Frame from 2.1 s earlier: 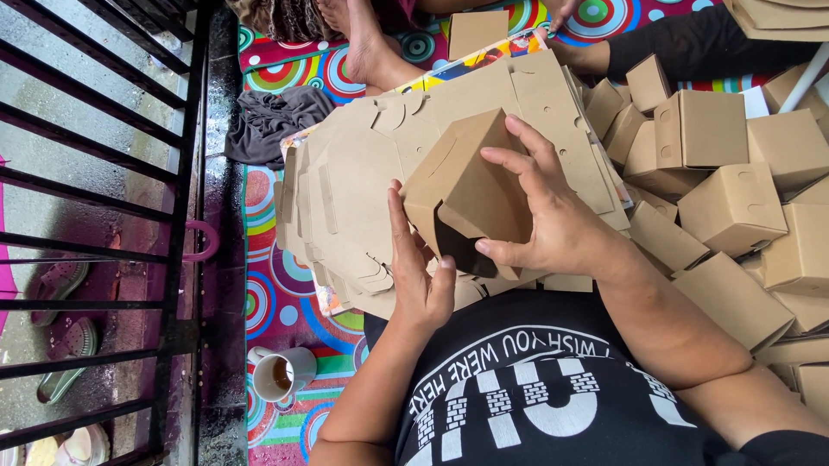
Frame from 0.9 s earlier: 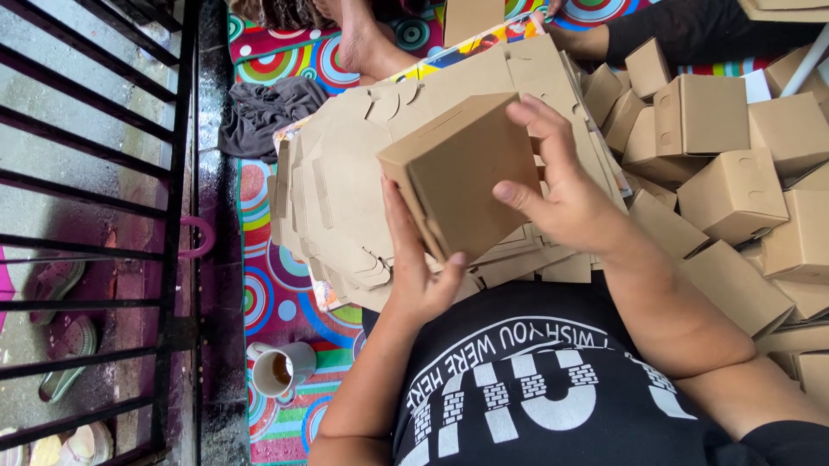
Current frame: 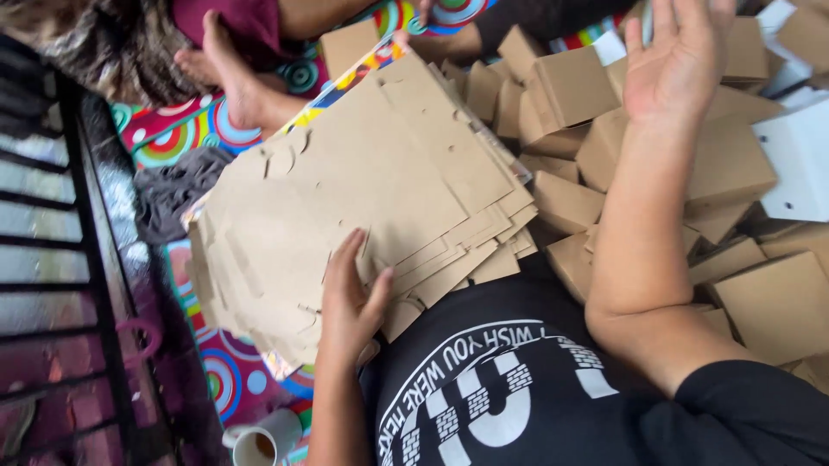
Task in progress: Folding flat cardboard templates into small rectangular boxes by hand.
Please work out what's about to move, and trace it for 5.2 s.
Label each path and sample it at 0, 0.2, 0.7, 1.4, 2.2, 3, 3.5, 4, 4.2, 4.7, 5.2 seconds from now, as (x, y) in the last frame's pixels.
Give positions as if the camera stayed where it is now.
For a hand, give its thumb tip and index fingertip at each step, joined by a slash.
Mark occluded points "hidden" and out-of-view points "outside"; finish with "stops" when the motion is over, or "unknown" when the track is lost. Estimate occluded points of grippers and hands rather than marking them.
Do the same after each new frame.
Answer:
brown cardboard box template with holes: (356, 194) (356, 194) (353, 189) (360, 183) (357, 205) (356, 226) (350, 242) (344, 231) (338, 234) (328, 218) (339, 215)
left hand: (390, 275)/(363, 234) (413, 286)/(381, 238) (411, 282)/(380, 239) (398, 273)/(378, 233) (348, 217)/(351, 232) (358, 230)/(371, 253) (345, 298)/(310, 253) (317, 295)/(272, 272) (346, 262)/(295, 245) (355, 239)/(326, 230) (383, 244)/(367, 228)
right hand: outside (491, 83)/(487, 69) (468, 128)/(474, 115) (464, 115)/(458, 102) (450, 130)/(457, 122) (418, 191)/(429, 176) (427, 208)/(415, 173) (456, 180)/(457, 147) (441, 196)/(438, 175) (427, 205)/(423, 184) (414, 211)/(407, 194)

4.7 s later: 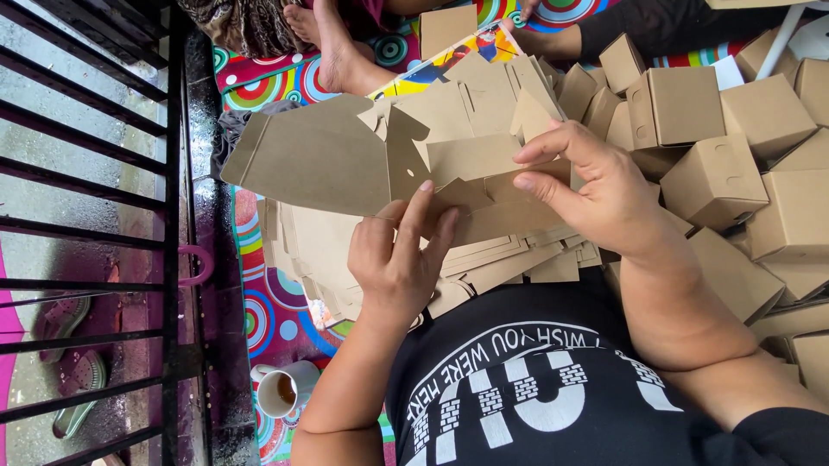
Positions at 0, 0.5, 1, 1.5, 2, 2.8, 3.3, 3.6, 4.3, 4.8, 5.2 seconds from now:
brown cardboard box template with holes: (427, 175) (439, 175) (459, 172) (483, 201) (460, 223) (473, 215) (484, 217) (476, 223) (474, 217) (475, 216) (479, 222)
left hand: (442, 204)/(425, 184) (469, 214)/(463, 192) (402, 220)/(418, 218) (438, 265)/(462, 242) (394, 230)/(418, 302) (447, 247)/(467, 254) (461, 246)/(456, 269) (445, 233)/(446, 255) (447, 238)/(421, 228) (457, 227)/(429, 214) (464, 236)/(447, 229)
right hand: (521, 187)/(525, 164) (507, 189)/(505, 171) (522, 207)/(535, 172) (533, 212)/(503, 197) (451, 203)/(499, 203) (502, 200)/(471, 166) (494, 201)/(476, 161) (523, 276)/(473, 202) (523, 264)/(477, 193) (522, 263)/(480, 198) (525, 271)/(476, 205)

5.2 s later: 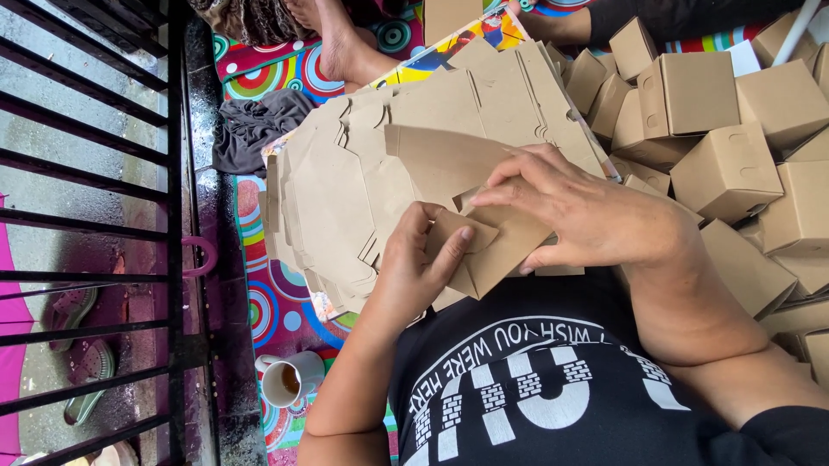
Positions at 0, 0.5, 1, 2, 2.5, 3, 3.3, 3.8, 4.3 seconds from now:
brown cardboard box template with holes: (482, 217) (477, 209) (513, 169) (466, 208) (443, 163) (400, 163) (416, 182) (470, 225) (480, 232)
left hand: (467, 233)/(450, 226) (440, 212)/(430, 200) (449, 234)/(393, 153) (461, 217)/(432, 193) (360, 239)/(378, 199) (343, 214)/(400, 164) (348, 232)/(413, 187) (482, 329)/(478, 274) (515, 293)/(403, 242)
right hand: (530, 267)/(479, 200) (494, 251)/(484, 173) (511, 224)/(537, 121) (482, 246)/(459, 175) (456, 221)/(472, 133) (469, 253)/(456, 188) (635, 199)/(647, 197) (505, 237)/(477, 184) (545, 248)/(499, 202)

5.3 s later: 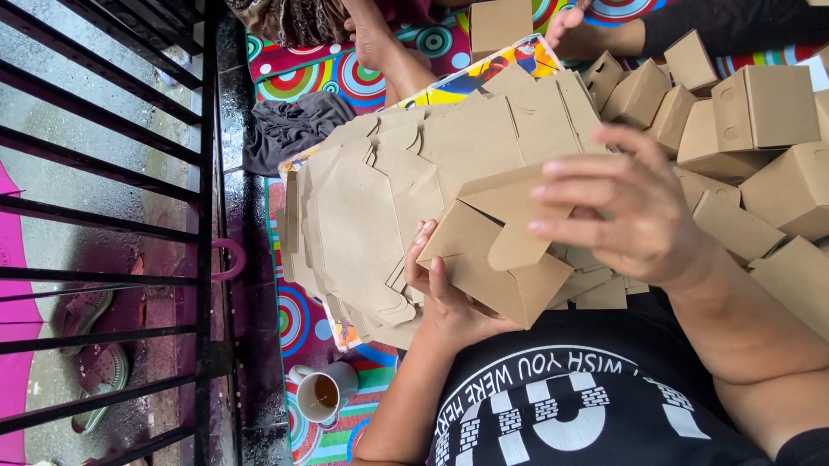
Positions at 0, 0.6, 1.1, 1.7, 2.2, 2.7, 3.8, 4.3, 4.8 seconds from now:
brown cardboard box template with holes: (499, 246) (498, 248) (479, 243) (457, 221) (475, 212) (476, 211) (474, 222) (490, 254) (496, 215)
left hand: (534, 298)/(435, 256) (536, 302)/(435, 254) (500, 306)/(384, 231) (404, 234)/(461, 214) (414, 230)/(473, 213) (415, 227)/(481, 217) (419, 231)/(490, 216) (476, 302)/(475, 249) (492, 276)/(418, 221)
right hand: (561, 210)/(529, 224) (562, 275)/(520, 272) (583, 292)/(542, 227) (513, 284)/(478, 254) (531, 241)/(550, 208) (513, 251)/(503, 222) (522, 262)/(521, 207) (538, 284)/(514, 184) (505, 283)/(528, 184)

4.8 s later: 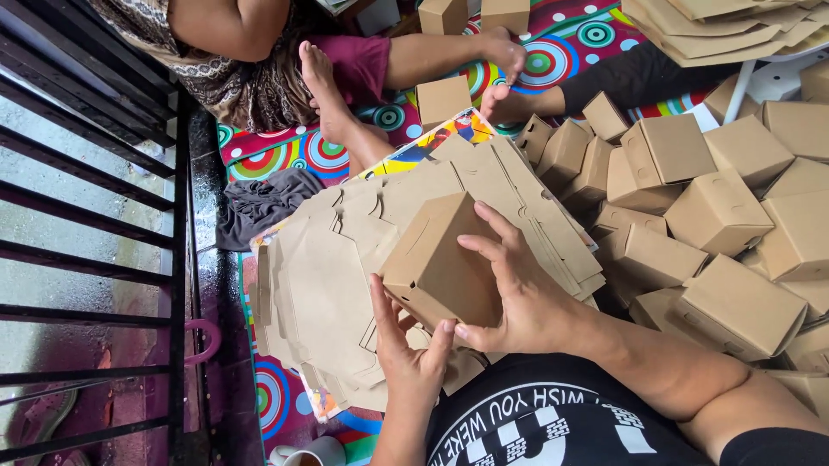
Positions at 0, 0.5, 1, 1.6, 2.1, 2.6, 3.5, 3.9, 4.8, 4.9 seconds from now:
brown cardboard box template with holes: (443, 265) (448, 261) (447, 261) (458, 274) (779, 55) hidden hidden hidden hidden hidden
brown cardboard box template: (363, 246) (363, 246) (363, 246) (363, 246) (363, 246) (363, 246) (416, 244) (434, 237) (415, 252) (413, 252)
left hand: (449, 322)/(373, 278) (442, 328)/(378, 269) (447, 312)/(373, 259) (424, 317)/(388, 260) (403, 310)/(366, 262) (472, 342)/(446, 286) (482, 336)/(451, 280) (421, 312)/(427, 294) (435, 279)/(436, 282) (437, 282)/(435, 282)
right hand: (459, 329)/(464, 237) (464, 310)/(472, 222) (464, 321)/(459, 243) (520, 288)/(502, 211) (792, 113)/(772, 101) (585, 203)/(589, 160) (529, 228)/(534, 209) (569, 198)/(552, 190) (482, 266)/(487, 261) (488, 266)/(491, 259)

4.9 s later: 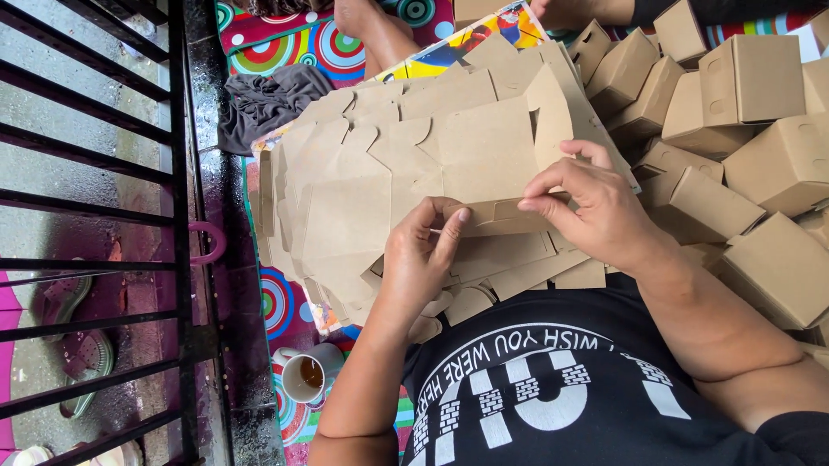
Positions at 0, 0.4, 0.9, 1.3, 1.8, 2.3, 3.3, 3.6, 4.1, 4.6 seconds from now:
brown cardboard box template: (447, 175) (459, 178) (457, 170) (457, 159) (473, 153) (497, 200) (470, 221) (501, 206) (507, 236) (519, 213)
left hand: (466, 215)/(463, 215) (419, 292)/(356, 269) (458, 214)/(436, 187) (483, 208)/(471, 177) (456, 225)/(453, 224) (476, 245)/(478, 248) (460, 283)/(476, 264) (455, 267)/(467, 271) (479, 274)/(487, 278) (466, 269)/(477, 273)
right hand: (524, 202)/(529, 194) (567, 188)/(585, 169) (553, 192)/(562, 172) (539, 191)/(546, 173) (536, 220)/(551, 191) (560, 263)/(542, 193) (487, 277)/(478, 221) (540, 183)/(512, 143) (507, 209)/(485, 191) (578, 164)/(590, 101)

